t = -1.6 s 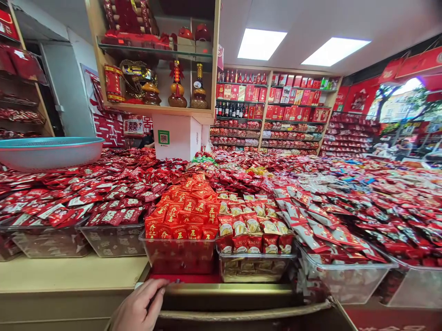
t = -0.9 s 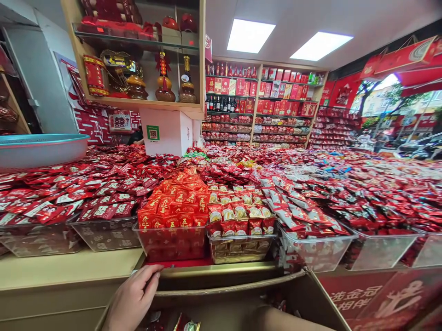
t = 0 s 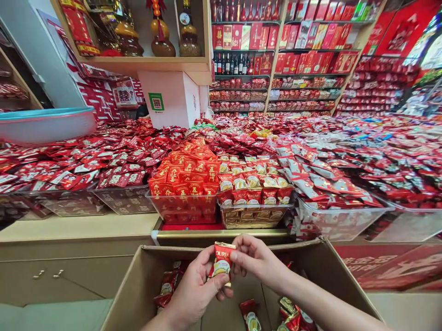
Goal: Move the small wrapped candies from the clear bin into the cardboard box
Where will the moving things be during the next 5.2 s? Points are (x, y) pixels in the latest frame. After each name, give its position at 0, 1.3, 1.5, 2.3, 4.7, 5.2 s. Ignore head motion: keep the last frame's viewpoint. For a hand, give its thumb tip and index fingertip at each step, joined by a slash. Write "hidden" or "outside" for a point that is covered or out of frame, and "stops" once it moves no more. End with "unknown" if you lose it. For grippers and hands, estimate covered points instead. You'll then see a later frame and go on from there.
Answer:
red and gold wrapped candy: (222, 263) (246, 138) (236, 148) hidden hidden hidden
left hand: (229, 276)/(225, 252) (182, 230)/(186, 228) (181, 230)/(185, 228) (181, 230)/(185, 226) (180, 238)/(183, 231) (228, 266)/(232, 258)
right hand: (229, 257)/(231, 256) (245, 141)/(248, 143) (237, 145)/(239, 147) (238, 155)/(243, 156) unknown

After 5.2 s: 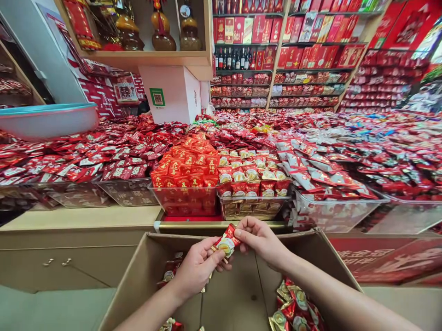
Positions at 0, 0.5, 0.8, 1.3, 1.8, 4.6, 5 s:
red and gold wrapped candy: (227, 243) (222, 245) (254, 131) (252, 141) hidden hidden hidden
left hand: (227, 251)/(232, 244) (211, 253)/(216, 241) (180, 226)/(185, 220) (178, 227)/(185, 223) (177, 228)/(184, 223) (177, 231)/(183, 225) (182, 220)/(190, 216)
right hand: (235, 231)/(239, 235) (230, 240)/(230, 246) (259, 128)/(256, 131) (248, 143)/(252, 145) (247, 146)/(251, 147) unknown

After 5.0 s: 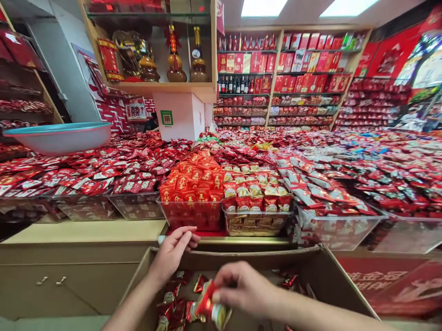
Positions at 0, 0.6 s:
red and gold wrapped candy: (213, 305) (234, 248)
left hand: (190, 235)/(197, 231) (233, 254)/(228, 234)
right hand: (208, 306)/(212, 304) (235, 255)/(237, 247)

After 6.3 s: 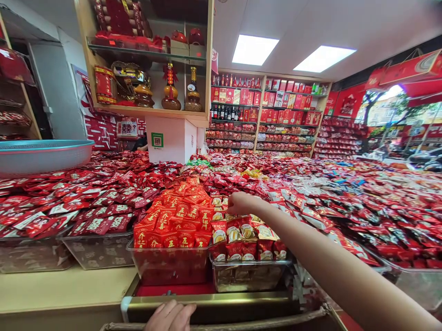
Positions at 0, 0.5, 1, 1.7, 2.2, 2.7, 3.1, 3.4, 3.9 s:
right hand: (231, 212)/(232, 213) (241, 218)/(240, 219) (240, 218)/(234, 219) (243, 215)/(237, 217) (244, 217)/(243, 218) (246, 216)/(242, 217) (246, 226)/(242, 221) (248, 236)/(244, 224) (250, 231)/(251, 228)

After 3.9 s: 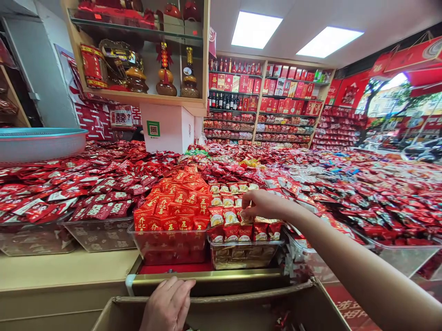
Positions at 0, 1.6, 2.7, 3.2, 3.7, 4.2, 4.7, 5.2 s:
red and gold wrapped candy: hidden hidden (205, 312) (188, 300) (188, 301) (186, 300) outside (217, 310)
left hand: (186, 292)/(195, 283) (192, 299)/(200, 290) (198, 301)/(200, 294) (183, 279)/(181, 270) (184, 281)/(183, 271) (182, 278)/(183, 269) (215, 322)/(226, 311) outside/(224, 307)
right hand: (245, 215)/(246, 212) outside (235, 292)/(229, 276) (264, 285)/(272, 285) unknown

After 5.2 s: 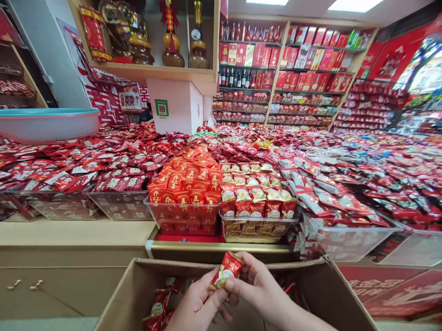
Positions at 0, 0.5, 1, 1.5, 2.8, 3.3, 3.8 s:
red and gold wrapped candy: (227, 271) (243, 227) (226, 163) (225, 164) hidden hidden hidden
left hand: (227, 288)/(232, 269) (194, 259)/(202, 246) unknown
right hand: (227, 280)/(230, 271) (244, 236)/(247, 215) (227, 163)/(231, 155) (226, 167)/(228, 161) unknown

